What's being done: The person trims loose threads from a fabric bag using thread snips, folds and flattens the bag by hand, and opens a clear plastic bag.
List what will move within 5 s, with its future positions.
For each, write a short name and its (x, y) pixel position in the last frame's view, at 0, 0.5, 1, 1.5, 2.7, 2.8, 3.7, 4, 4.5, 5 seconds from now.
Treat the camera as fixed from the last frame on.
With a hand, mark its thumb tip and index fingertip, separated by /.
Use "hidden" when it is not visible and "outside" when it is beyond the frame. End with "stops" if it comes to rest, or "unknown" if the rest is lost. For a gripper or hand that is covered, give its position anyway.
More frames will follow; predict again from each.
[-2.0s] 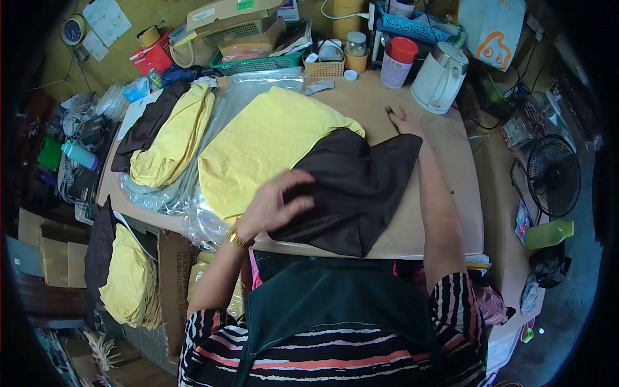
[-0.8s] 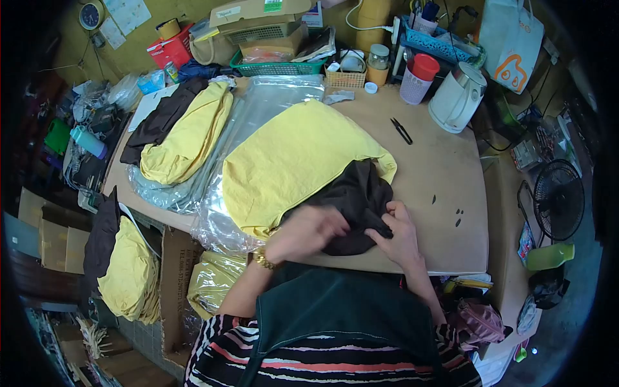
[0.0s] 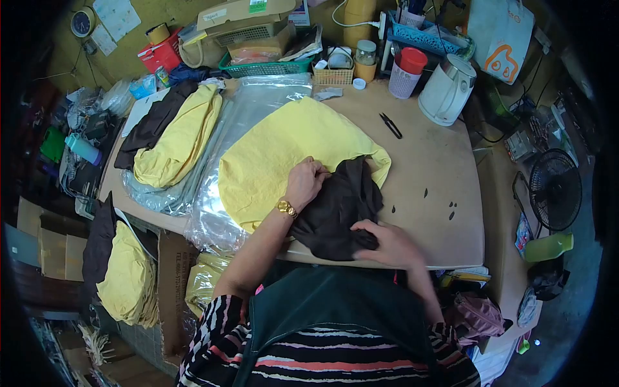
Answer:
yellow fabric shoulder bag with dark brown lining: (302, 166) (304, 169) (307, 167) (295, 174) (305, 171) (305, 170) (300, 168) (300, 166) (293, 172) (309, 187)
black thread snips: (391, 126) (389, 122) hidden hidden hidden hidden (415, 165) stops
left hand: (328, 177)/(323, 171) (285, 148)/(291, 157) (231, 151)/(236, 138) (300, 267)/(333, 222) (249, 183)/(271, 173) (247, 179)/(272, 171) (281, 178)/(288, 176) (278, 177)/(288, 175) (298, 188)/(295, 157) (314, 224)/(312, 209)
right hand: (366, 238)/(366, 221) (389, 125)/(394, 118) (340, 174)/(342, 175) (392, 200)/(377, 169) (408, 132)/(399, 143) (404, 128)/(398, 140) (298, 222)/(306, 219) (307, 223)/(307, 220) (345, 164)/(349, 142) (354, 260)/(360, 234)

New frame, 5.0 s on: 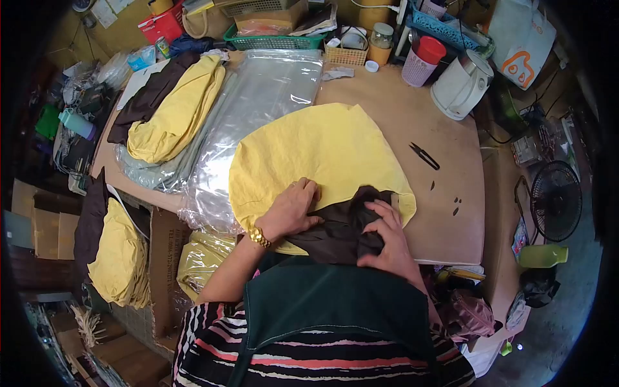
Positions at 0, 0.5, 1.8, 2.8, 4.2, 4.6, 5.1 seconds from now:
yellow fabric shoulder bag with dark brown lining: (314, 169) (318, 169) (336, 139) (306, 147) (330, 130) stops
left hand: (318, 209)/(317, 193) (301, 206)/(303, 198) (293, 180)/(299, 118) (307, 191)/(307, 186) (309, 196)/(303, 197) (311, 201)/(306, 200) (330, 191)/(325, 185)
right hand: (359, 250)/(368, 224) (377, 243)/(366, 235) (379, 113)/(375, 81) (300, 227)/(304, 203) (318, 210)/(325, 203) (321, 212)/(329, 201) (366, 178)/(369, 177)

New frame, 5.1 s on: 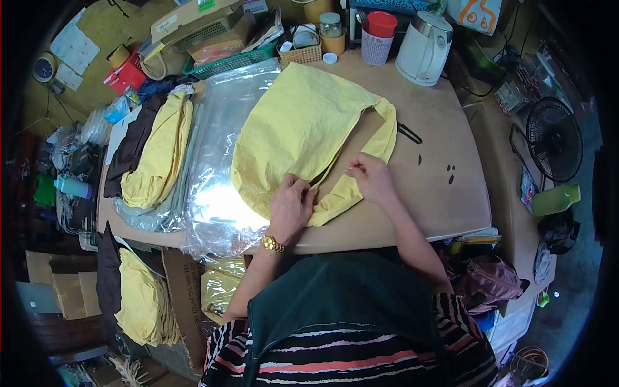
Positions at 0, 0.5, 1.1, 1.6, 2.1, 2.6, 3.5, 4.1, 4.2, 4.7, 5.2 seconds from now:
yellow fabric shoulder bag with dark brown lining: (302, 134) (299, 131) (299, 136) (300, 134) (302, 131) (307, 130) (308, 130) (313, 137) (314, 142) (315, 144) (311, 156)
left hand: (313, 193)/(307, 189) (308, 186)/(302, 184) (301, 221)/(292, 214) (308, 211)/(302, 200) (313, 176)/(310, 182) (312, 177)/(309, 182) (309, 176)/(315, 172) (300, 203)/(298, 197) (300, 219)/(296, 210) (307, 233)/(301, 227) (375, 159)/(372, 135)
right hand: (346, 171)/(350, 169) (408, 265)/(410, 260) (306, 213)/(314, 205) (339, 172)/(344, 165) (343, 152)/(346, 154) (333, 168)/(335, 163) (327, 187)/(327, 183) (311, 211)/(316, 205) (308, 216)/(315, 208) (327, 218)/(326, 204) (409, 137)/(413, 129)

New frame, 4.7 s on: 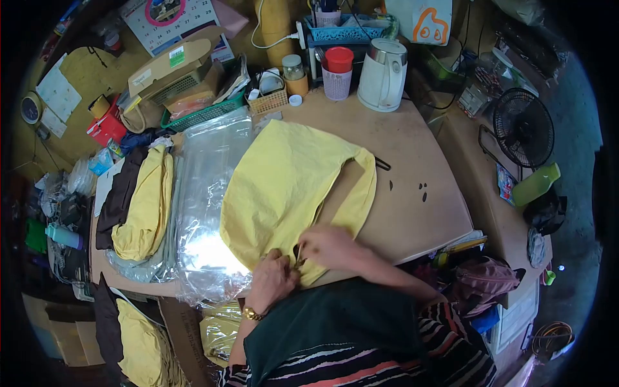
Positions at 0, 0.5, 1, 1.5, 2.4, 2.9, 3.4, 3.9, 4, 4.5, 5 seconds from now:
yellow fabric shoulder bag with dark brown lining: (288, 189) (285, 201) (286, 200) (275, 226) (265, 225) stops
black thread snips: (381, 164) (375, 157) (365, 172) (360, 173) (369, 177) (354, 210) (343, 217) (347, 211) (349, 211) (342, 210) (354, 226)
left hand: (293, 271)/(286, 266) (345, 194)/(339, 173) (341, 184)/(344, 162) (337, 211)/(337, 199) (320, 210)/(319, 190) (318, 213)/(317, 192) (314, 215)/(320, 202) (316, 214)/(317, 200) (316, 216)/(318, 203) (313, 213)/(319, 199) (323, 216)/(313, 191)
right hand: (309, 255)/(306, 243) (378, 165)/(381, 157) (362, 174)/(364, 168) (343, 173)/(347, 184) (354, 178)/(353, 178) (331, 202)/(330, 190) (329, 203)/(334, 204) (345, 224)/(337, 197) (345, 221)/(340, 198) (336, 215)/(354, 211) (339, 210)/(339, 208)

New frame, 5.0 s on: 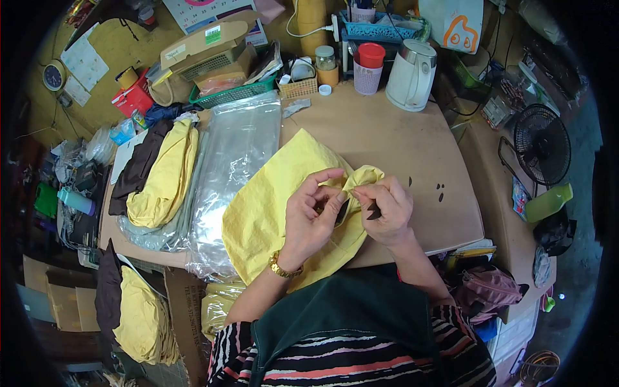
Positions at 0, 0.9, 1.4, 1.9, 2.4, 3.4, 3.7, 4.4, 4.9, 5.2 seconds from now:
yellow fabric shoulder bag with dark brown lining: (286, 199) (333, 169) (342, 167) (338, 170) stops
black thread snips: (373, 210) (426, 175) (327, 193) (338, 212) (344, 206) (338, 209) (349, 210) (336, 214) (340, 211) (326, 218)
left hand: (345, 196)/(339, 172) (298, 228)/(285, 208) (299, 223)/(293, 207) (307, 223)/(300, 203) (314, 224)/(307, 206) (313, 227)/(304, 211) (313, 226)/(310, 203) (318, 225)/(316, 205) (312, 220)/(311, 216) (304, 216)/(302, 217)
right hand: (361, 192)/(362, 190) (417, 172)/(425, 167) (320, 195)/(321, 191) (322, 214)/(324, 203) (326, 208)/(331, 205) (332, 218)/(325, 204) (332, 218)/(335, 188) (326, 216)/(327, 208) (325, 210)/(330, 206) (330, 223)/(327, 208)

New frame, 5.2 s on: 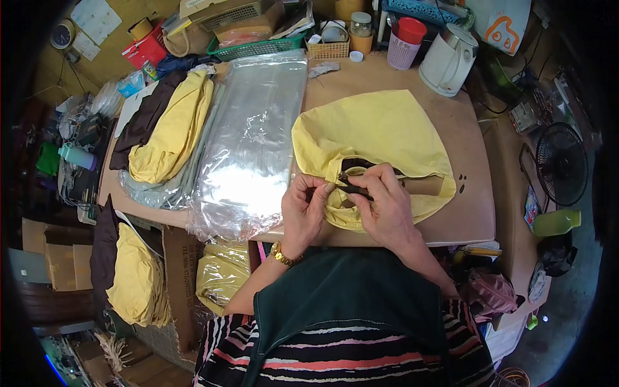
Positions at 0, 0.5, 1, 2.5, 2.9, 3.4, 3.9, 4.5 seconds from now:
yellow fabric shoulder bag with dark brown lining: (371, 141) (372, 141) (371, 142) (345, 132) (333, 137) (336, 157) (335, 156) (329, 147)
black thread snips: (356, 191) (347, 191) (356, 193) (409, 96) stops
left hand: (328, 185)/(324, 186) (331, 194)/(326, 194) (326, 192)/(321, 189) (314, 200)/(310, 189) (291, 199)/(288, 193) (268, 134)/(257, 115) (261, 111)/(252, 108) (281, 229)/(277, 192)
right hand: (356, 196)/(357, 180) (348, 197)/(357, 190) (350, 196)/(367, 188) (319, 208)/(322, 198) (385, 155)/(385, 157) (395, 102)/(399, 95) (404, 104)/(408, 103) (417, 202)/(414, 200)

